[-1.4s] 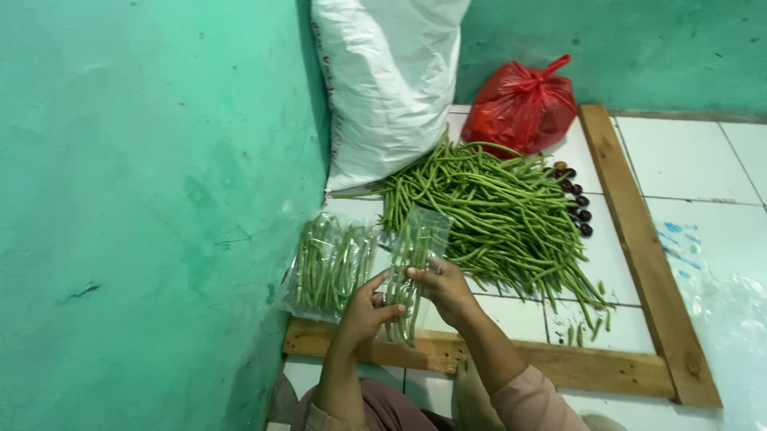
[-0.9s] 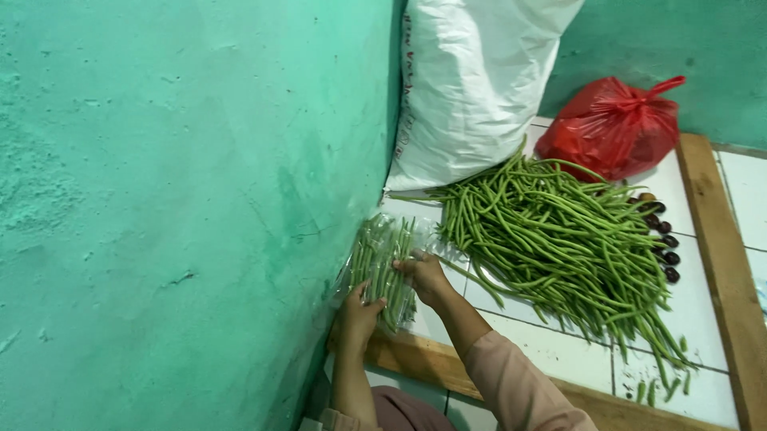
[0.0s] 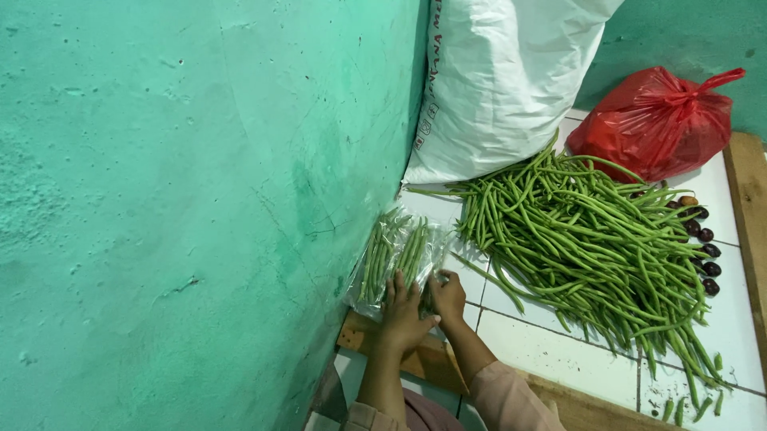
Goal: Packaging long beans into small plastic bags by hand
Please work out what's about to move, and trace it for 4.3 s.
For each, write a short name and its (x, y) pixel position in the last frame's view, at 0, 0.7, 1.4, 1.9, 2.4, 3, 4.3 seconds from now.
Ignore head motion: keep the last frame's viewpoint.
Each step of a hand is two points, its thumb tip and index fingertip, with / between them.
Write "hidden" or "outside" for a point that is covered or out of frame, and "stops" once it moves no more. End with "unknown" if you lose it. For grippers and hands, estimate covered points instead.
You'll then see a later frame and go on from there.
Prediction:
left hand: (441, 318)/(415, 285) (444, 320)/(420, 278) (471, 328)/(467, 288) outside outside outside outside
right hand: (430, 274)/(441, 272) (445, 264)/(454, 253) (463, 304)/(467, 282) outside outside outside outside

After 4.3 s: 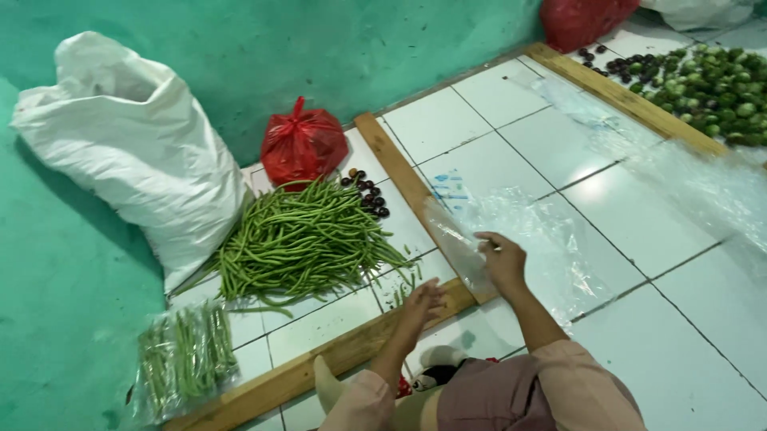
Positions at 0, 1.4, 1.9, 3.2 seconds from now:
small empty clear plastic bag: (457, 245) (261, 353) (265, 348) (270, 335)
left hand: (432, 284)/(436, 281) (259, 353)/(260, 358) (262, 349)/(264, 346) (258, 331)/(263, 327)
right hand: (482, 246)/(476, 236) (267, 328)/(262, 319) (263, 320)/(267, 332) (319, 278)/(322, 274)

